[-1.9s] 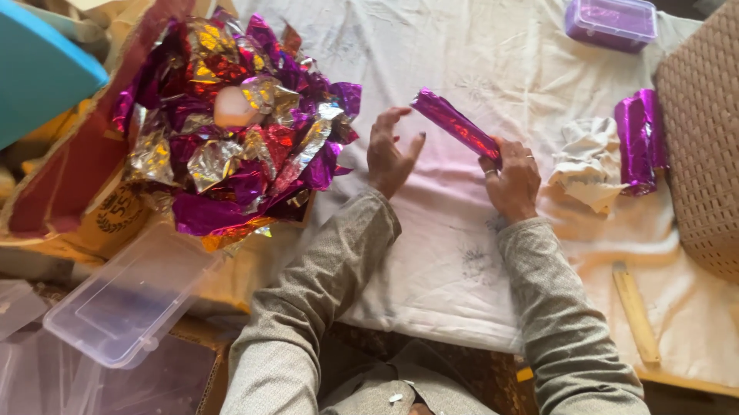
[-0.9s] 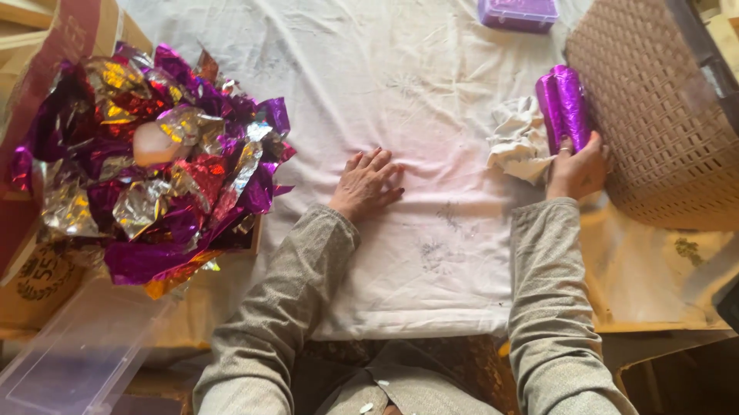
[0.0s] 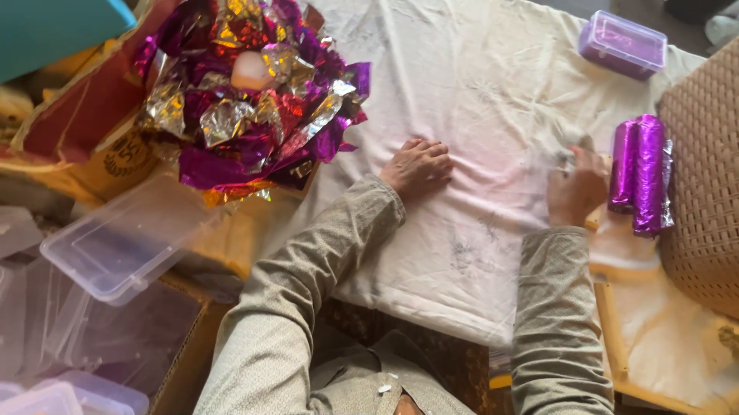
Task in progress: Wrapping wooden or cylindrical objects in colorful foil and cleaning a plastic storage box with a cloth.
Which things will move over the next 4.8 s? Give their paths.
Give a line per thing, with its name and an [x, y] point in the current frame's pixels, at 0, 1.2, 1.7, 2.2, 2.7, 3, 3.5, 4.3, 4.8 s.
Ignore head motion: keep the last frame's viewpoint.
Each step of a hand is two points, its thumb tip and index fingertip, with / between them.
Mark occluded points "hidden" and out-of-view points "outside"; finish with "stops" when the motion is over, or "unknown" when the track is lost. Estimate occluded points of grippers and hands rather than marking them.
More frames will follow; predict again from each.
off-white cleaning cloth: [572, 150] [485, 136] [490, 136] [512, 151] [502, 119] [556, 140] [497, 129] [548, 146] [541, 141]
clear plastic storage box: [131, 236] [124, 206] [307, 179] [467, 129] [483, 143] [501, 150] [496, 144] [480, 146] [488, 137]
left hand: [449, 178]/[449, 165] [144, 252]/[121, 198] [290, 217]/[267, 143] [451, 120]/[435, 107] [459, 156]/[456, 126] [478, 169]/[481, 121] [463, 163]/[466, 147] [469, 189]/[496, 155] [466, 150]/[435, 104]
right hand: [554, 165]/[564, 151] [479, 157]/[486, 139] [481, 159]/[489, 142] [500, 153]/[510, 145] [449, 159]/[459, 129] [553, 133]/[558, 128] [445, 162]/[464, 136] [569, 137]/[552, 136] [526, 140]/[540, 131]

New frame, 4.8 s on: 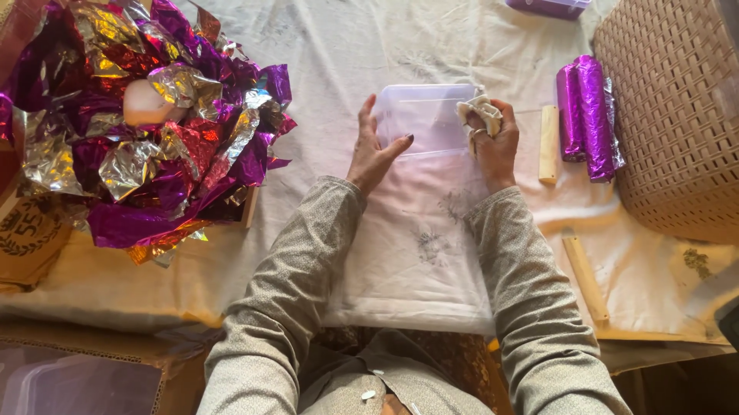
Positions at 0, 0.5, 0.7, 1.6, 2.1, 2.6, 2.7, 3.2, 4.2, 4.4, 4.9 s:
off-white cleaning cloth: [480, 116] [394, 123] [445, 109] [483, 105] [489, 107] [427, 147] [424, 144] [484, 110] [429, 104] [480, 95] [406, 134]
clear plastic storage box: [428, 121] [451, 131] [442, 130] [438, 145] [440, 130] [393, 94] [391, 87] [414, 100] [423, 147] [432, 143] [437, 127]
left hand: [410, 139]/[369, 96] [407, 146]/[401, 117] [414, 152]/[407, 104] [406, 131]/[396, 103] [399, 128]/[384, 118] [385, 119]/[350, 101] [383, 116]/[341, 99] [374, 114]/[321, 94] [414, 149]/[392, 104] [419, 152]/[400, 107] [403, 135]/[386, 111]
right hand: [468, 115]/[481, 103] [384, 157]/[384, 130] [425, 126]/[436, 95] [504, 109]/[480, 96] [511, 115]/[492, 101] [439, 127]/[421, 118] [439, 125]/[418, 118] [471, 116]/[473, 112] [424, 128]/[433, 102] [477, 109]/[490, 91] [385, 158]/[395, 126]

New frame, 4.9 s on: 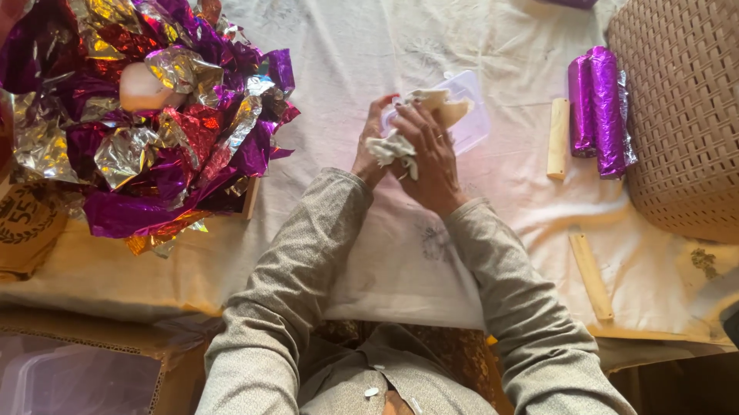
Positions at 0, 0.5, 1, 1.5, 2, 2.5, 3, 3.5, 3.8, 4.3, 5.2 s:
off-white cleaning cloth: [413, 124] [507, 102] [483, 118] [465, 118] [465, 124] [472, 128] [478, 107] [500, 122] [491, 124] [455, 132] [526, 110]
clear plastic storage box: [445, 119] [446, 128] [443, 98] [403, 85] [403, 85] [438, 119] [441, 131] [431, 115] [431, 111] [414, 88] [440, 124]
left hand: [409, 125]/[392, 100] [428, 134]/[417, 108] [407, 113]/[389, 94] [409, 113]/[385, 91] [405, 115]/[382, 89] [423, 133]/[397, 99] [429, 149]/[409, 91] [407, 124]/[382, 83] [391, 112]/[372, 96] [393, 110]/[379, 94] [411, 122]/[366, 78]
right hand: [391, 149]/[403, 116] [499, 96]/[498, 90] [477, 105]/[468, 98] [444, 125]/[448, 90] [447, 124]/[453, 97] [454, 122]/[471, 103] [470, 100]/[481, 77] [508, 105]/[486, 89] [506, 106]/[484, 93] [459, 119]/[442, 111] [493, 111]/[508, 84]

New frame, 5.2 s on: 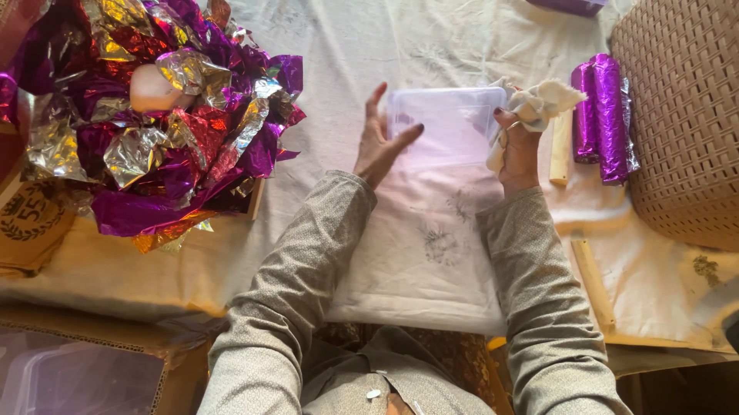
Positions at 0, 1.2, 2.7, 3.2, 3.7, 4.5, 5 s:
off-white cleaning cloth: [531, 112] [525, 117] [466, 129] [505, 115] [432, 130] [493, 133] [514, 124]
clear plastic storage box: [446, 126] [449, 136] [399, 81] [437, 124] [457, 136] [426, 100] [453, 129]
left hand: [417, 122]/[372, 79] [426, 142]/[412, 101] [404, 120]/[367, 83] [422, 130]/[383, 80] [430, 147]/[414, 96] [401, 113]/[367, 82] [432, 151]/[417, 110]
right hand: [498, 113]/[514, 86] [514, 104]/[507, 101] [450, 126]/[444, 114] [481, 112]/[497, 99] [416, 144]/[421, 114] [501, 112]/[484, 103] [514, 115]/[494, 99]

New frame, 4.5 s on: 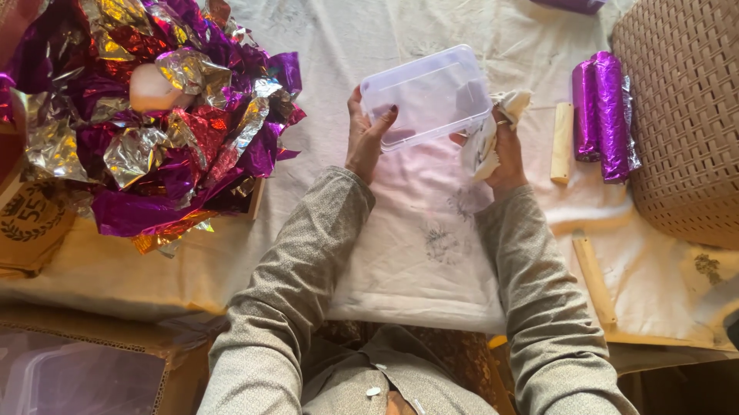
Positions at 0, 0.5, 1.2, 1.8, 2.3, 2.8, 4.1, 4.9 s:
off-white cleaning cloth: [492, 131] [513, 122] [489, 118] [484, 125] [454, 114] [519, 126] [477, 125] [405, 144]
clear plastic storage box: [425, 99] [452, 128] [412, 100] [437, 125] [444, 129] [446, 122] [406, 87] [451, 130]
left hand: [400, 111]/[366, 81] [432, 150]/[416, 109] [393, 109]/[357, 86] [427, 138]/[392, 82] [428, 143]/[399, 90] [423, 135]/[392, 85] [396, 111]/[367, 86] [416, 132]/[399, 92]
right hand: [500, 110]/[483, 101] [513, 113]/[493, 98] [470, 120]/[471, 98] [461, 124]/[482, 104] [444, 123]/[455, 93] [512, 104]/[497, 96] [457, 123]/[457, 102] [390, 154]/[396, 125]

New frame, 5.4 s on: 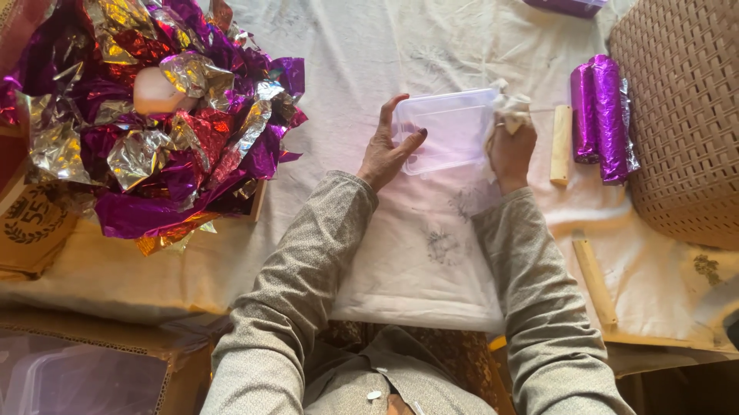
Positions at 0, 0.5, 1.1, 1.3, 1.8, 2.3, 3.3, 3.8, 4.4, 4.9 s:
off-white cleaning cloth: [509, 114] [481, 135] [459, 139] [463, 133] [528, 114] [420, 130] [460, 140] [491, 123] [526, 115] [430, 124]
clear plastic storage box: [446, 131] [423, 96] [403, 80] [408, 76] [449, 127] [456, 132] [432, 93] [439, 79] [448, 135] [442, 120]
left hand: [426, 134]/[406, 95] [395, 111]/[367, 95] [404, 118]/[369, 98] [415, 123]/[368, 91] [423, 132]/[388, 90] [423, 142]/[401, 97] [392, 111]/[377, 99] [411, 119]/[385, 99] [413, 123]/[387, 86] [423, 142]/[392, 87]
right hand: [498, 109]/[498, 107] [485, 112]/[470, 107] [461, 126]/[436, 126] [450, 130]/[441, 119] [505, 113]/[518, 103] [411, 142]/[417, 109] [470, 117]/[451, 120] [469, 127]/[464, 114] [498, 116]/[513, 105] [420, 146]/[429, 109]

